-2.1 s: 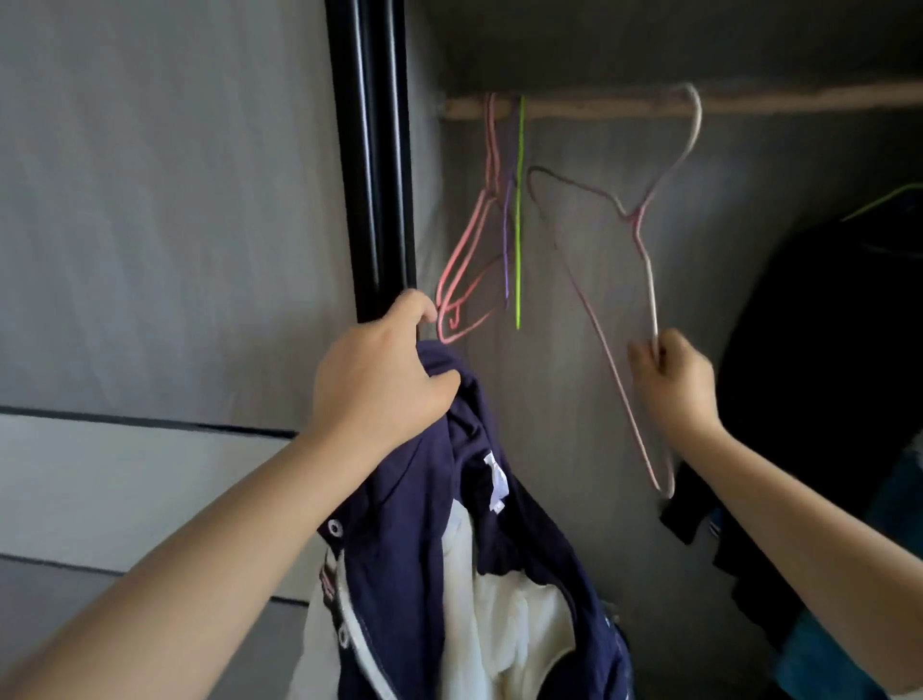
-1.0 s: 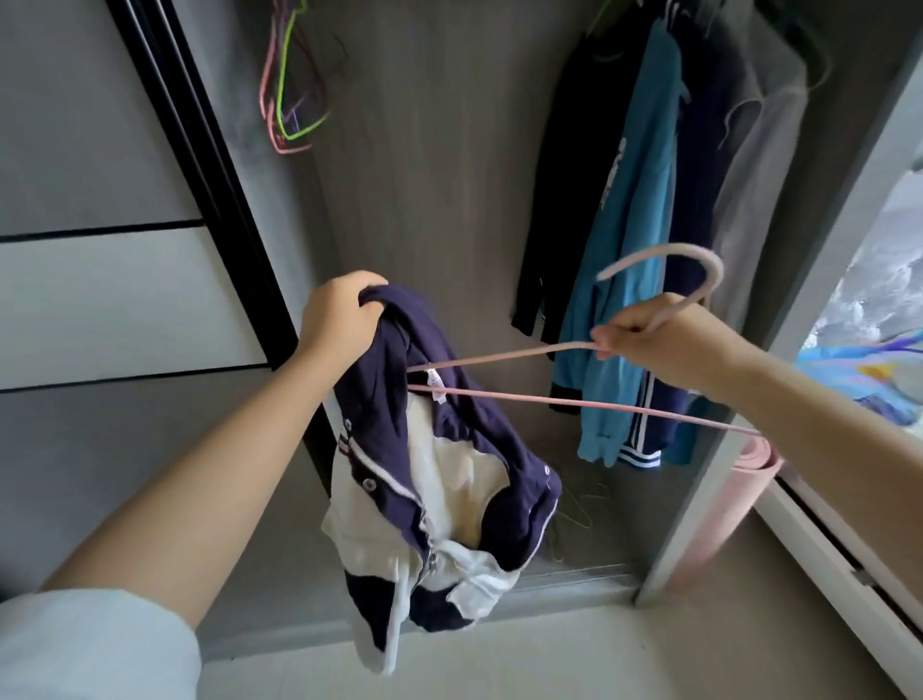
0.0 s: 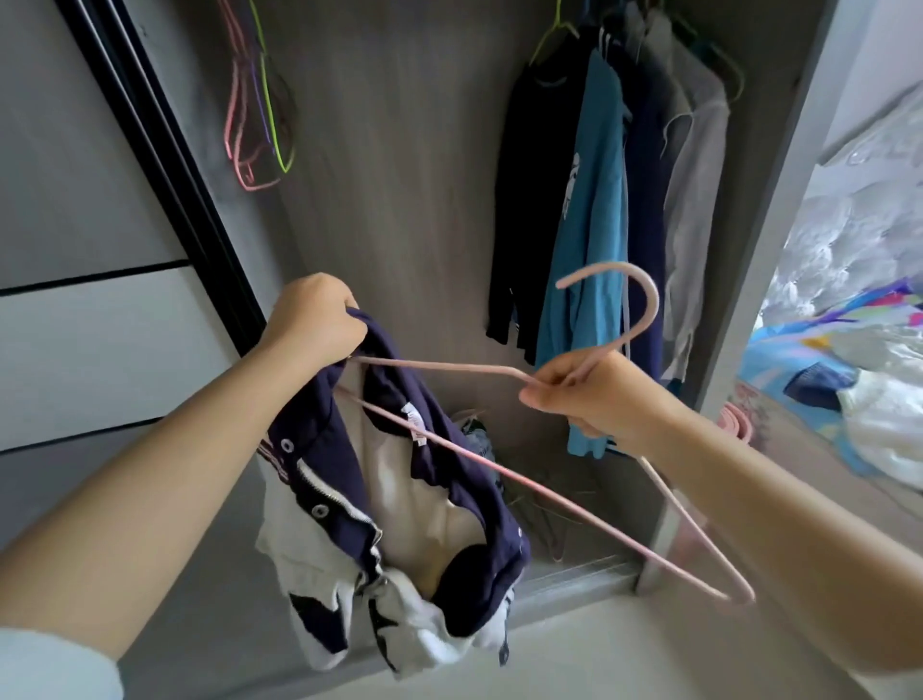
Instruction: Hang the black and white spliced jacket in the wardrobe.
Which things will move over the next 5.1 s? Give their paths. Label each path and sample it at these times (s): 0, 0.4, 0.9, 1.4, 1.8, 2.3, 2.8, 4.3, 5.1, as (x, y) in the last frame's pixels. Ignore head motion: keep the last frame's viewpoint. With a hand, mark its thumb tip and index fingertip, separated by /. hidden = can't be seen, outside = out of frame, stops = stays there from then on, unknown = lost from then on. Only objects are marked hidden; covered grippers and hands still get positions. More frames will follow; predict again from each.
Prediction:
black and white spliced jacket: (397, 512) (417, 517) (412, 494) (392, 510) (425, 560) (435, 548) (424, 569) (524, 486) (580, 487)
light pink hanger: (555, 411) (483, 399) (519, 335) (476, 292) (402, 389) (384, 366) (418, 347) (478, 312) (545, 286)
left hand: (340, 319)/(351, 325) (416, 339)/(424, 329) (437, 310)/(388, 289) (385, 296)/(339, 280) (330, 393)/(295, 382) (295, 388)/(256, 385) (318, 385)/(295, 359) (363, 279)/(348, 305) (469, 275)/(459, 268)
right hand: (514, 382)/(526, 403) (466, 373)/(465, 378) (515, 300)/(531, 291) (510, 498)/(528, 486) (602, 437)/(600, 432) (624, 405)/(618, 393) (571, 364)/(571, 360) (547, 311)/(588, 292) (634, 305)/(699, 297)

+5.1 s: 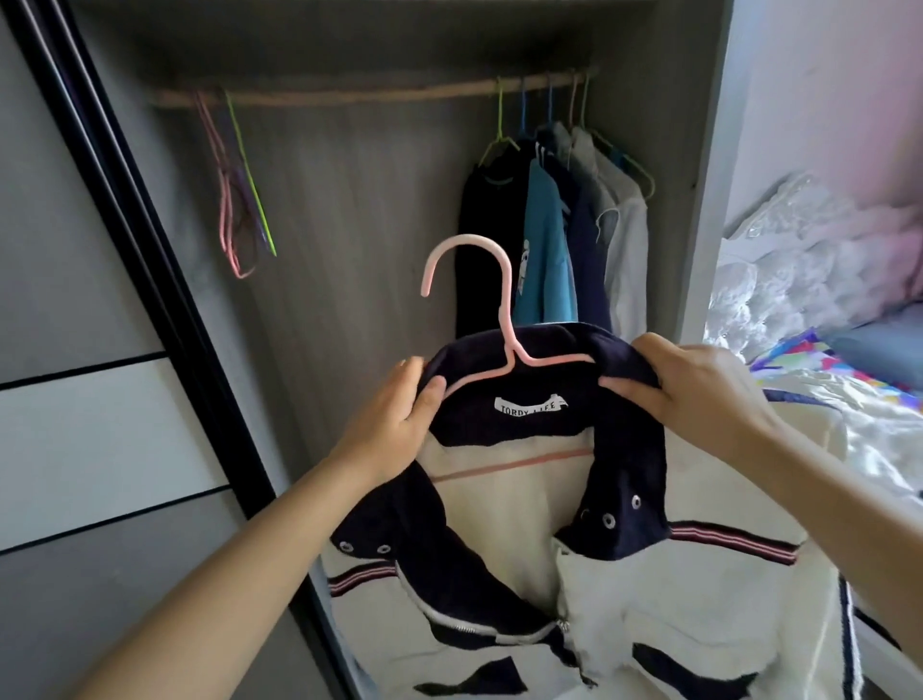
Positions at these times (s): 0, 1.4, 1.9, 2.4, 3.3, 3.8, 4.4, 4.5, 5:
black and white spliced jacket: (562, 556) (454, 699) (431, 660) (459, 533) (460, 294) (480, 247) (480, 260) (484, 265) (495, 290)
light pink hanger: (513, 368) (478, 508) (445, 434) (444, 336) (453, 150) (477, 125) (473, 146) stops
left hand: (447, 363)/(435, 354) (416, 506)/(378, 500) (381, 442)/(346, 438) (392, 356)/(358, 358) (384, 177)/(364, 161) (388, 127)/(374, 87) (410, 160)/(399, 135) (432, 196)/(418, 189) (449, 234)/(449, 242)
right hand: (591, 382)/(643, 371) (515, 495)/(517, 517) (568, 503)/(548, 447) (532, 380)/(553, 383) (490, 173)/(496, 187) (495, 152)/(508, 149) (496, 171)/(506, 172) (504, 178)/(514, 177) (524, 235)/(541, 254)

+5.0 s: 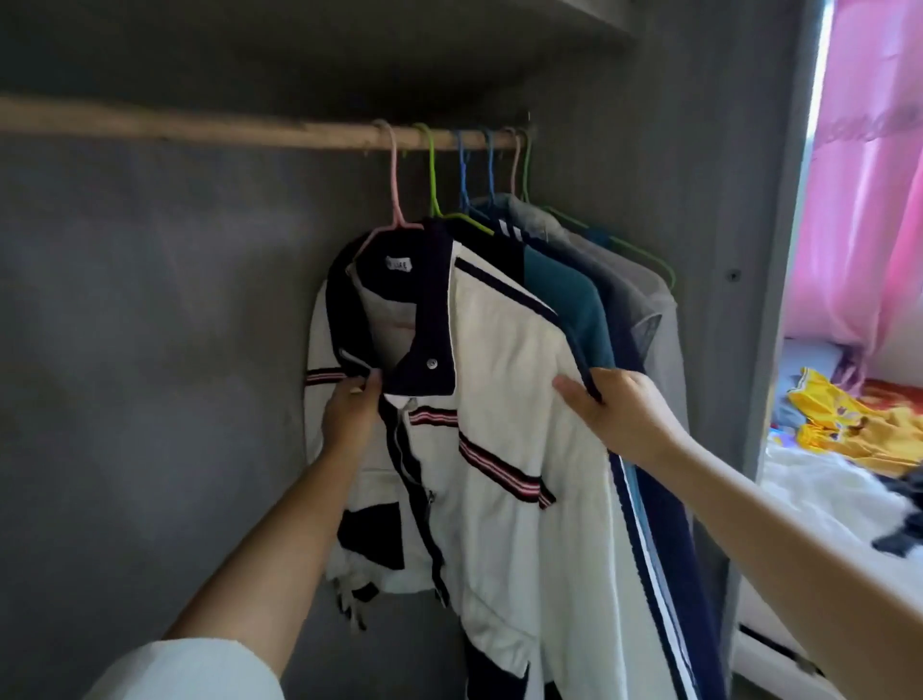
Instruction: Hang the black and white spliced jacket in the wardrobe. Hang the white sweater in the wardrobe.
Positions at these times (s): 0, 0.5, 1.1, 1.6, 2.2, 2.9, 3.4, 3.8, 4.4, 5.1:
black and white spliced jacket: (483, 462) (475, 479) (635, 595) stops
fluffy white sweater: (836, 505) (836, 505) (836, 505) (836, 505) (836, 505) (836, 505) (810, 497) (812, 477) (837, 472) outside
left hand: (372, 369)/(367, 377) (444, 479)/(429, 465) outside outside (802, 472)/(788, 470) (753, 512)/(737, 512) (766, 505)/(764, 511) (763, 492)/(775, 488) (799, 438)/(794, 438) outside/(911, 297)
right hand: (551, 374)/(603, 410) (619, 600)/(617, 590) outside outside outside (842, 513)/(835, 522) (825, 501)/(804, 506) (774, 489)/(754, 496) (845, 408)/(845, 408) outside

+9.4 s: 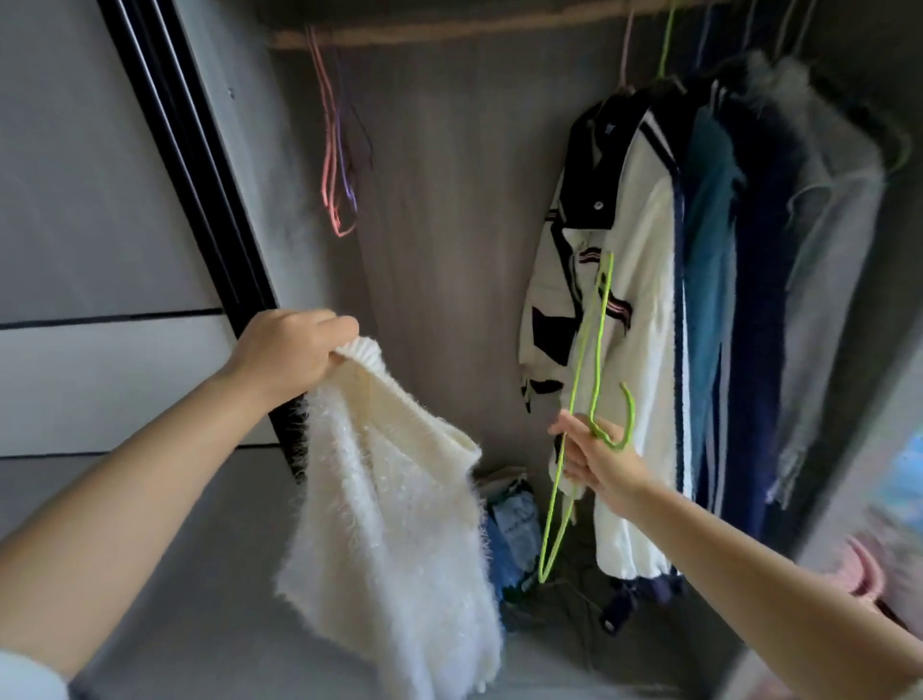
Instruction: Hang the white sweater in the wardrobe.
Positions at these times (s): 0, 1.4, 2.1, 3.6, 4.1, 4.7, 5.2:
fluffy white sweater: (397, 527) (367, 631) outside outside (438, 653) (404, 638) outside
lime green hanger: (584, 426) (622, 401) (526, 462) (687, 475) (533, 362) (390, 391) (425, 423)
left hand: (335, 344)/(327, 331) (429, 421)/(387, 413) (445, 533)/(396, 468) (539, 509)/(490, 515) (430, 391)/(383, 438) (301, 463)/(264, 518) (347, 500)/(307, 555)
right hand: (555, 414)/(557, 442) (564, 380)/(597, 430) (460, 437)/(506, 479) (606, 446)/(644, 523) (581, 572)/(595, 557) (627, 559)/(616, 524) (716, 478)/(706, 415)

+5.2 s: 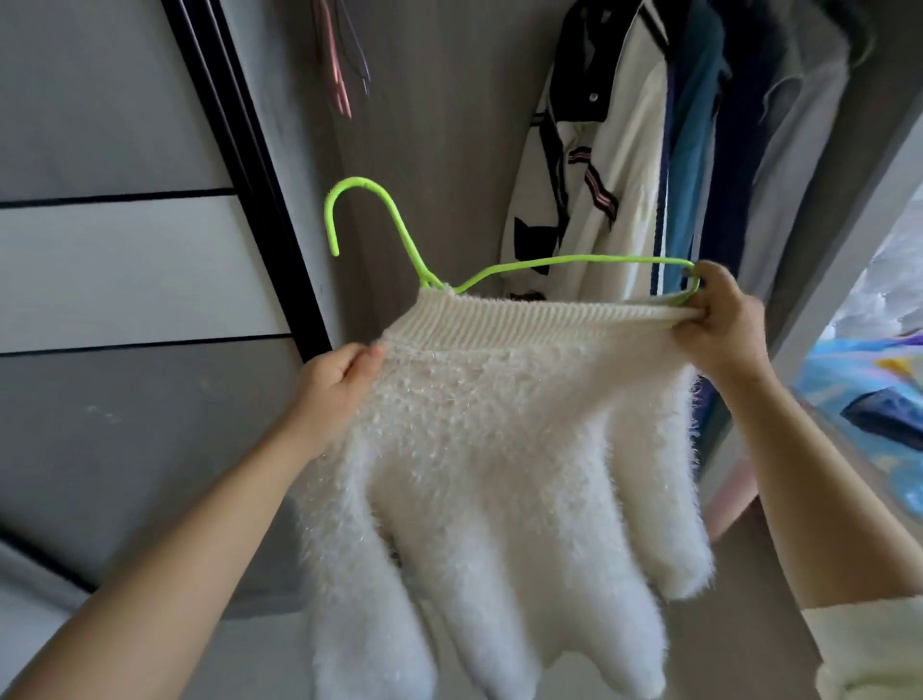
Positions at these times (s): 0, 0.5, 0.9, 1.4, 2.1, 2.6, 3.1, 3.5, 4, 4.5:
fluffy white sweater: (505, 483) (476, 465) (483, 486) (444, 472) (474, 484) (471, 477) (524, 412) (557, 420) (528, 336) (530, 307)
lime green hanger: (444, 289) (492, 342) (459, 305) (442, 287) (469, 296) (485, 290) (537, 265) (571, 212) (541, 123) (583, 144)
left hand: (389, 343)/(360, 384) (411, 380)/(384, 390) (379, 321)/(347, 353) (353, 304)/(327, 336) (383, 310)/(347, 348) (426, 324)/(385, 340) (394, 340)/(375, 346) (433, 283)/(414, 307) (456, 204)/(441, 189) (505, 151)/(475, 167)
right hand: (689, 315)/(683, 272) (681, 348)/(641, 347) (561, 297)/(589, 244) (667, 382)/(639, 362) (610, 388)/(632, 414) (586, 316)/(604, 321) (646, 289)/(676, 310) (691, 236)/(735, 233) (684, 140)/(721, 164) (641, 233)/(656, 238)

